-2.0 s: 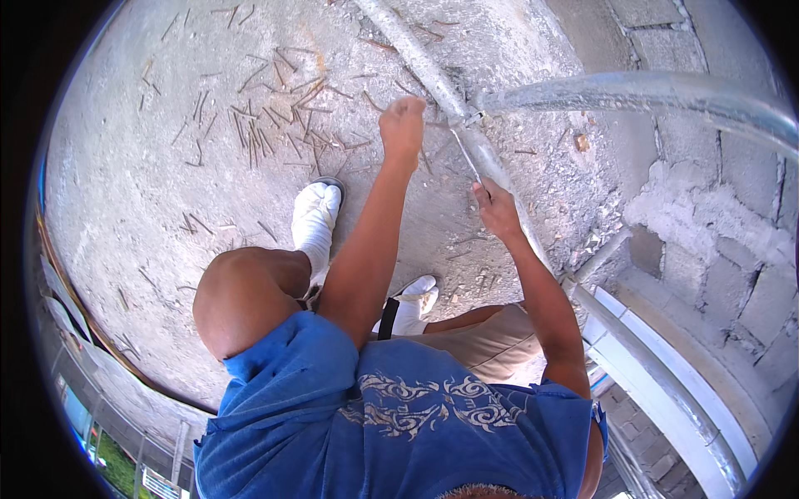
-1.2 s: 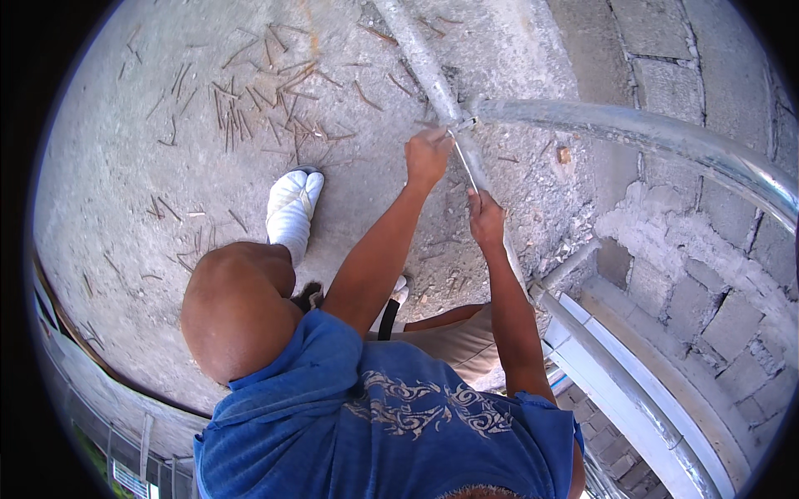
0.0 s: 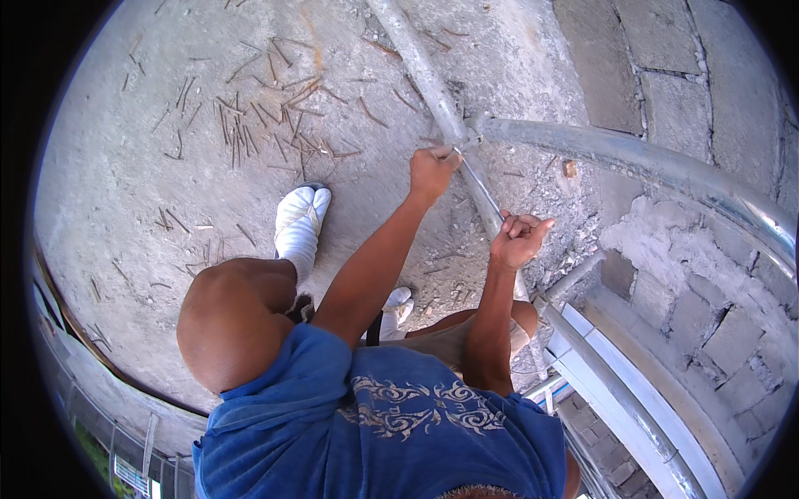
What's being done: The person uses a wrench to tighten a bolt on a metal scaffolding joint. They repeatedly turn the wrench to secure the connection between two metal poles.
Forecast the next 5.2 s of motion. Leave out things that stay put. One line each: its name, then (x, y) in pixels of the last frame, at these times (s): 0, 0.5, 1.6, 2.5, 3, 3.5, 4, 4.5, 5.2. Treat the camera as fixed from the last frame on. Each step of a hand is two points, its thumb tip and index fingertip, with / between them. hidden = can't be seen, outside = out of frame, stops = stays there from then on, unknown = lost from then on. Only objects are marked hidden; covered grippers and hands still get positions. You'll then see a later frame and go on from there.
silver metal wrench: (483, 186) (451, 110) (426, 97) (412, 87) (416, 88) (420, 89) (420, 97) (382, 152) (455, 191)
left hand: (457, 157)/(452, 152) (415, 129)/(419, 142) (448, 160)/(438, 142) (442, 164)/(441, 158) (458, 166)/(453, 156) (458, 162)/(452, 150) (455, 163)/(455, 152) (425, 169)/(430, 154) (444, 159)/(441, 148)
right hand: (554, 222)/(525, 218) (429, 79)/(453, 84) (411, 77)/(411, 65) (407, 83)/(415, 80) (409, 83)/(413, 75) (412, 96)/(417, 90) (412, 103)/(416, 102) (378, 158)/(382, 148) (461, 228)/(463, 214)

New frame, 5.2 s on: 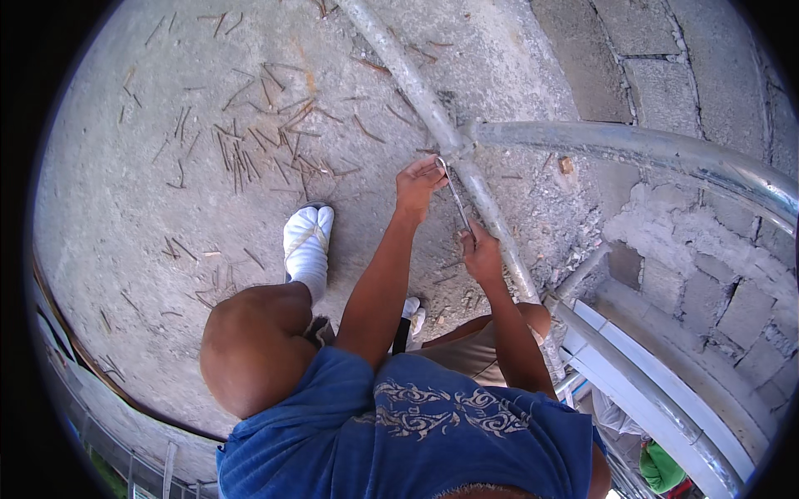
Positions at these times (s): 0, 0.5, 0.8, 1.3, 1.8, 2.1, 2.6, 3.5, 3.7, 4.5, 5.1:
silver metal wrench: (456, 198) (469, 196) (462, 199) (457, 194) (461, 193) (465, 194) (477, 179) (409, 124) (410, 123) (456, 197) (467, 197)
left hand: (441, 168)/(437, 158) (458, 169)/(450, 160) (455, 170)/(446, 159) (454, 167)/(448, 155) (455, 168)/(450, 156) (457, 169)/(450, 155) (425, 169)/(420, 159) (386, 179)/(382, 171) (397, 181)/(395, 174) (421, 173)/(423, 170) (452, 170)/(443, 156)
right hand: (465, 234)/(466, 221) (480, 228)/(482, 220) (466, 229)/(468, 230) (453, 213)/(454, 217) (459, 216)/(459, 213) (456, 207)/(454, 215) (493, 185)/(496, 178) (394, 116)/(399, 116) (391, 119)/(397, 120) (466, 204)/(466, 197) (476, 224)/(481, 215)

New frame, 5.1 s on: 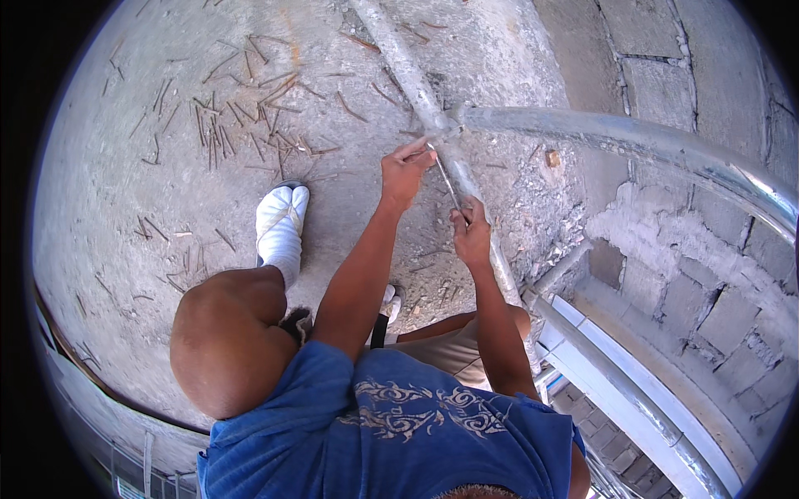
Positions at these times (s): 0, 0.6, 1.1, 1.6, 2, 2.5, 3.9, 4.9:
silver metal wrench: (449, 183) (447, 179) (464, 184) (438, 150) (418, 126) (410, 121) (443, 190) (449, 183)
left hand: (436, 154)/(427, 139) (438, 152)/(430, 139) (435, 148)/(432, 144) (341, 153)/(346, 152) (343, 154)/(347, 153) (347, 165)/(350, 165) (428, 152)/(418, 139) (439, 149)/(429, 137)
right hand: (458, 212)/(463, 203) (448, 204)/(452, 207) (471, 208)/(476, 208) (345, 80)/(348, 72) (371, 95)/(374, 83) (379, 106)/(379, 101) (456, 220)/(461, 214) (453, 213)/(459, 211)

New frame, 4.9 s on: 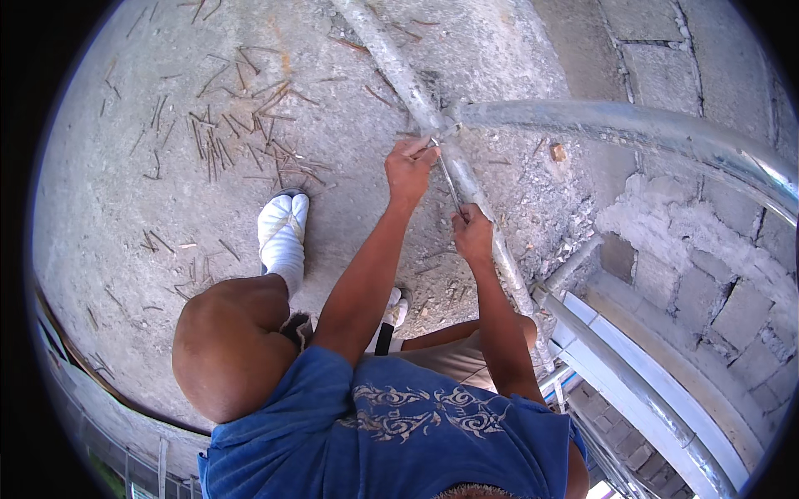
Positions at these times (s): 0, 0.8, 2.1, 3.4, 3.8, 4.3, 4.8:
silver metal wrench: (451, 182) (401, 134) (449, 250) (443, 195) (433, 200) (446, 189) (442, 183)
left hand: (437, 149)/(427, 137) (383, 170)/(390, 175) (432, 148)/(423, 140) (413, 160)/(416, 164) (420, 152)/(419, 134) (426, 153)/(423, 146) (432, 152)/(425, 142)
right hand: (456, 213)/(462, 211) (338, 121)/(352, 118) (458, 213)/(446, 221) (486, 209)/(471, 195) (435, 222)/(436, 218) (451, 214)/(447, 214) (443, 210)/(442, 210)

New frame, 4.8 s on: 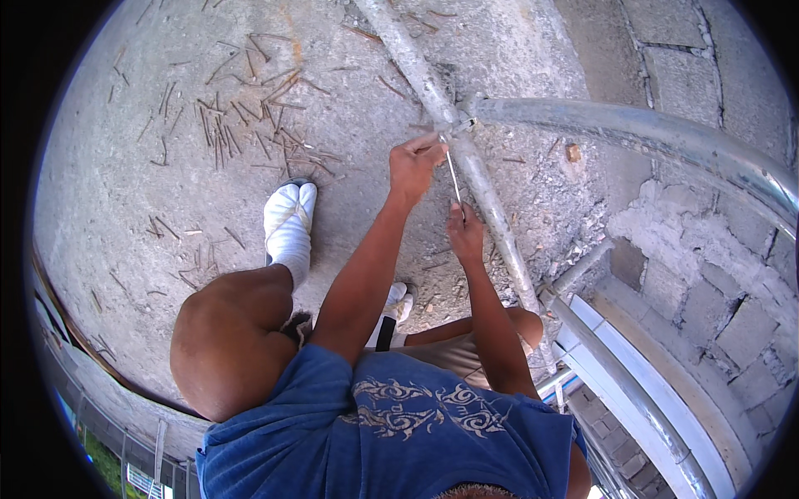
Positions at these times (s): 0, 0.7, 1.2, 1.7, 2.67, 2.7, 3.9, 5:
silver metal wrench: (454, 178) (453, 174) (469, 139) (427, 122) (367, 164) (369, 169) (460, 240) (461, 188)
left hand: (445, 147)/(438, 136) (447, 145)/(438, 133) (435, 138)/(441, 148) (389, 170)/(392, 181) (389, 173)/(391, 178) (387, 170)/(389, 173) (437, 131)/(443, 149) (443, 149)/(435, 139)
right hand: (453, 206)/(453, 206) (453, 197)/(452, 193) (451, 132)/(462, 131) (376, 98)/(377, 84) (350, 139)/(354, 129) (347, 146)/(352, 134) (457, 212)/(450, 226) (470, 221)/(475, 214)

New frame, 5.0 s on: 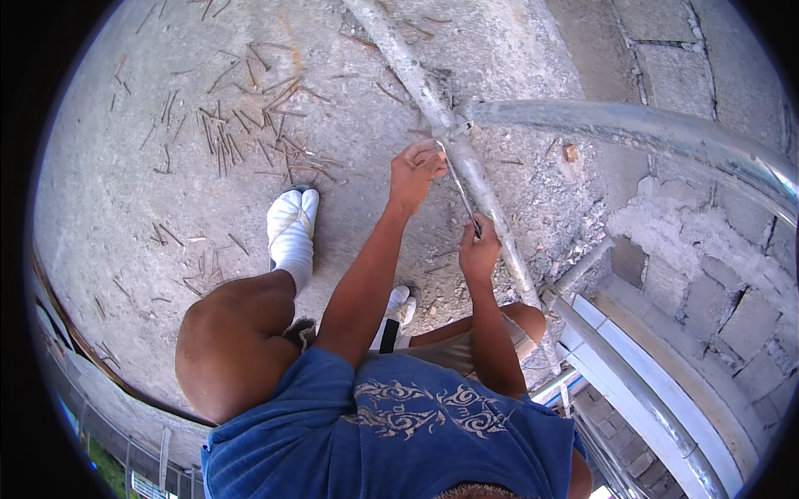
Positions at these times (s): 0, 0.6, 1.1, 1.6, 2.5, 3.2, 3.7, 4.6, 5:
silver metal wrench: (461, 191) (456, 177) (473, 188) (402, 86) (394, 106) (472, 178) (484, 240) (455, 178) (470, 190)
left hand: (441, 153)/(434, 143) (444, 148)/(438, 139) (442, 143)/(445, 143) (412, 174)/(416, 180) (397, 179)/(399, 182) (443, 154)/(433, 153) (437, 143)/(429, 140) (418, 146)/(425, 150) (438, 150)/(437, 144)
right hand: (470, 222)/(474, 215) (462, 209)/(465, 208) (479, 206)/(485, 205) (379, 91)/(382, 79) (382, 100)/(379, 82) (475, 194)/(477, 176) (489, 224)/(479, 223) (466, 202)/(471, 191) (481, 216)/(488, 208)

